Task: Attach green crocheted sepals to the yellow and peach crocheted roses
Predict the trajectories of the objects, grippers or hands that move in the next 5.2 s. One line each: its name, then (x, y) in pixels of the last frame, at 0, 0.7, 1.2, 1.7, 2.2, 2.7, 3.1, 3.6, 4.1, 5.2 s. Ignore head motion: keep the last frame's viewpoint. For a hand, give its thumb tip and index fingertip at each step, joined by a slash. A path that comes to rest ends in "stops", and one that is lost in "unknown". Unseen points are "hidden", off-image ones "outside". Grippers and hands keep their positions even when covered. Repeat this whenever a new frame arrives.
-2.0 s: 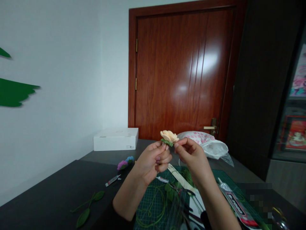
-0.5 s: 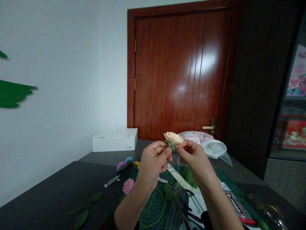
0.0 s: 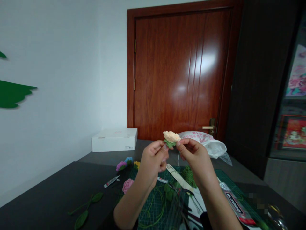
left hand: (171, 144)/(171, 149) (171, 146)/(171, 152) (171, 150)/(167, 154) (168, 144)/(166, 151) (171, 147)/(171, 155) (164, 149)/(171, 153) (163, 151)/(168, 159) (164, 146)/(167, 152) (171, 147)/(171, 153) (168, 146)/(168, 153)
right hand: (175, 142)/(177, 145) (173, 144)/(177, 150) (175, 145)/(176, 138) (170, 148)/(171, 142) (175, 148)/(173, 147) (172, 145)/(171, 144) (172, 148)/(171, 150) (169, 146)/(173, 144) (176, 144)/(176, 147) (172, 147)/(173, 146)

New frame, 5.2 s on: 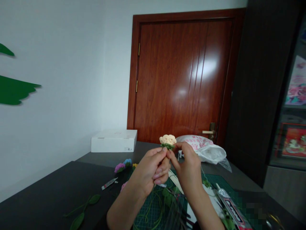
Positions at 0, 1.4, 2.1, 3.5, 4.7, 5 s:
left hand: (170, 149)/(170, 156) (170, 147)/(172, 156) (170, 153)/(169, 147) (162, 150)/(160, 152) (146, 176)/(145, 173) (146, 175)/(143, 176)
right hand: (173, 151)/(174, 150) (176, 147)/(177, 148) (164, 157)/(165, 152) (159, 158)/(162, 163) (162, 194)/(161, 188) (149, 219)/(146, 213)

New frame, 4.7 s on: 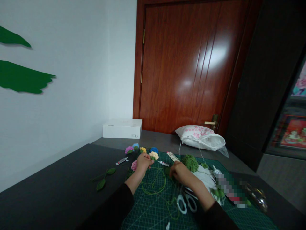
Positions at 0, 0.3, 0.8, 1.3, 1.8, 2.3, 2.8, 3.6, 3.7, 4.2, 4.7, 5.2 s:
sewing needle threaded with green yarn: hidden hidden hidden hidden (173, 147) (173, 142) (175, 132) (168, 128) (169, 127) (169, 127) (173, 126) (176, 126)
left hand: (152, 154)/(151, 153) (152, 153)/(150, 154) (152, 153)/(152, 153) (155, 157)/(154, 155) (163, 158)/(158, 159) (174, 166)/(169, 168) (167, 143)/(166, 142) (168, 120)/(169, 129) (170, 121)/(171, 125) (169, 121)/(169, 123) (170, 122)/(165, 117) (171, 122)/(166, 119)
right hand: (166, 167)/(165, 163) (155, 183)/(153, 179) (162, 158)/(162, 162) (165, 201)/(164, 199) (172, 149)/(172, 156) (172, 148)/(171, 149) (176, 135)/(172, 131) (169, 130)/(170, 134) (170, 128)/(171, 133) (170, 131)/(170, 134) (175, 130)/(174, 131) (179, 129)/(176, 129)

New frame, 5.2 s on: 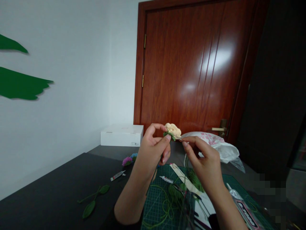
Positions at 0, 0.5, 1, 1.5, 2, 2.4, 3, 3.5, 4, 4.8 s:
left hand: (173, 136)/(166, 132) (172, 136)/(173, 132) (173, 136)/(172, 133) (174, 138)/(176, 134) (176, 141)/(179, 138) (177, 142)/(179, 139) (178, 142)/(179, 139) (178, 143)/(180, 139) (178, 140)/(181, 137) (181, 143)/(181, 139)
right hand: (185, 145)/(180, 144) (188, 144)/(184, 143) (189, 143)/(185, 144) (188, 143)/(184, 144) (189, 142)/(187, 146) (189, 142)/(187, 146) (191, 142)/(188, 145) (189, 141)/(186, 146) (187, 142)/(187, 141) (184, 143)/(183, 137)

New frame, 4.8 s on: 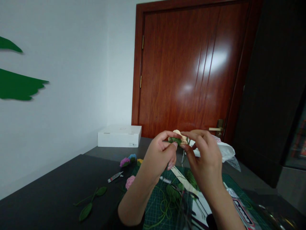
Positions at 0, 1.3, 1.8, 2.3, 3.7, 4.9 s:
sewing needle threaded with green yarn: (183, 142) (222, 145) (211, 142) (204, 140) (183, 140) (184, 139)
left hand: (179, 143)/(179, 139) (165, 129)/(162, 127) (166, 129)/(163, 126) (165, 129)/(162, 127) (180, 139)/(176, 137) (184, 141)/(181, 137)
right hand: (183, 143)/(181, 138) (224, 144)/(219, 165) (211, 140)/(201, 153) (198, 144)/(191, 156) (185, 146)/(182, 137) (186, 144)/(184, 139)

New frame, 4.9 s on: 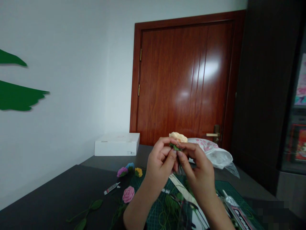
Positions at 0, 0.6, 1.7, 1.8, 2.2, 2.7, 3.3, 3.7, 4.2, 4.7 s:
sewing needle threaded with green yarn: (179, 148) (186, 145) (184, 142) (182, 147) (177, 151) (174, 150) (174, 150) (175, 152) stops
left hand: (178, 150)/(176, 145) (180, 150)/(177, 147) (172, 148)/(175, 149) (170, 147)/(173, 146) (169, 145)/(172, 144) (169, 146)/(173, 144) (170, 145)/(168, 140) (169, 146)/(168, 141) (168, 147)/(170, 144) (169, 147)/(170, 143)
right hand: (180, 153)/(178, 148) (186, 152)/(184, 149) (184, 149)/(185, 152) (184, 151)/(185, 156) (179, 156)/(181, 164) (177, 157)/(179, 165) (174, 159)/(174, 164) (178, 157)/(176, 163) (183, 153)/(180, 155) (182, 153)/(180, 158)

